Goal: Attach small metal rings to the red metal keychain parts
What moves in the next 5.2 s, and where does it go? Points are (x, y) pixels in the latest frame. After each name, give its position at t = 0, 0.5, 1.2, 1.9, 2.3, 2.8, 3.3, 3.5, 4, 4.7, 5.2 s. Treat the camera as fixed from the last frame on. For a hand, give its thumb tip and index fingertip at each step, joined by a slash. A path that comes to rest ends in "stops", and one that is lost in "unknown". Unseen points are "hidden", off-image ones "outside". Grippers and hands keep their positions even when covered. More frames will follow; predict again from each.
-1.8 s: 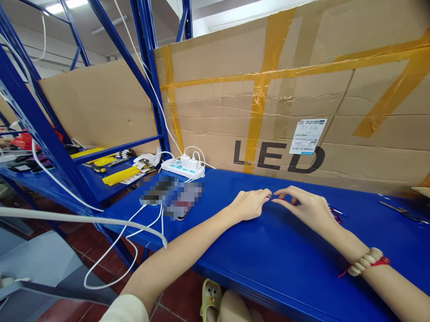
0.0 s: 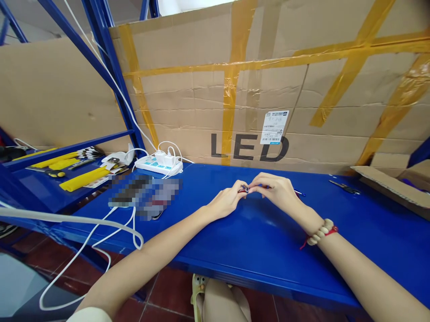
left hand: (245, 193)/(249, 189) (245, 192)/(246, 192) (245, 190)/(249, 188) (246, 195)/(249, 199) (243, 191)/(246, 190) (245, 186)/(254, 185) (242, 184)/(246, 186) (244, 188)/(248, 190) (250, 194)/(251, 196) stops
right hand: (251, 186)/(250, 190) (250, 187)/(252, 190) (249, 187)/(252, 188) (248, 194)/(251, 199) (244, 188)/(249, 199) (246, 183)/(250, 195) (255, 170)/(258, 187) (264, 164)/(273, 184) (264, 162)/(277, 183) (262, 165)/(275, 184) (263, 167)/(279, 184)

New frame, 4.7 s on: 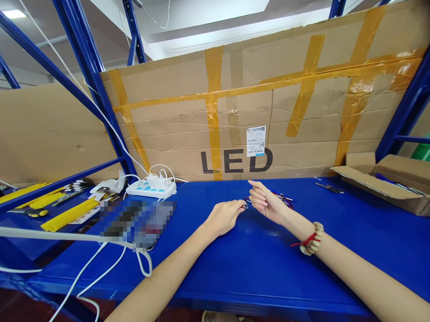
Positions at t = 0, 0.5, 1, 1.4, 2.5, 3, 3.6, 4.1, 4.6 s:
right hand: (249, 180)/(265, 195) (250, 181)/(269, 196) (250, 183)/(269, 196) (250, 183)/(269, 196) (242, 189)/(256, 203) stops

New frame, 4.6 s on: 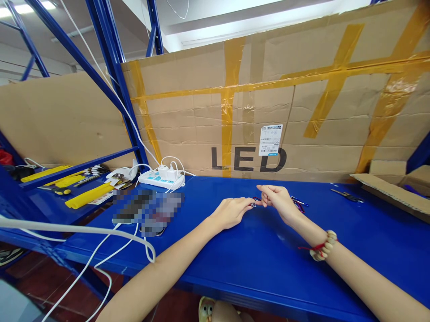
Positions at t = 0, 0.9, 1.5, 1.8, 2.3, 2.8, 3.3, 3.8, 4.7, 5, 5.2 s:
right hand: (255, 185)/(266, 200) (255, 186)/(266, 201) (254, 186)/(265, 201) (254, 186)/(265, 201) (253, 187)/(265, 203) (252, 187)/(265, 204) (250, 188)/(263, 204) (252, 187)/(264, 203) (246, 195)/(251, 203) (249, 192)/(251, 204) (249, 193)/(248, 201)

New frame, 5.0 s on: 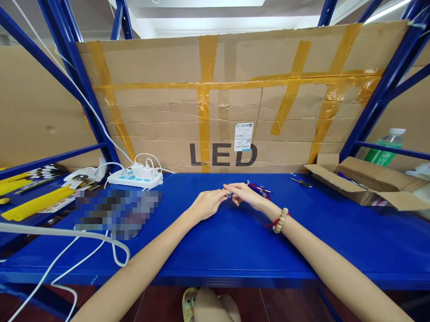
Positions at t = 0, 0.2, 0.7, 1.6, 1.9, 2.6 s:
red metal keychain part with small ring: (228, 195) (225, 193) (222, 189) (219, 192) (219, 196) (219, 200)
left hand: (225, 198)/(230, 195) (224, 195)/(228, 192) (223, 189)/(227, 188) (224, 183)/(226, 188) (226, 184)/(229, 186) (229, 187)/(233, 189)
right hand: (224, 185)/(227, 196) (224, 186)/(223, 193) (225, 187)/(219, 186) (223, 187)/(218, 185) (224, 187)/(217, 185) (223, 188)/(217, 189)

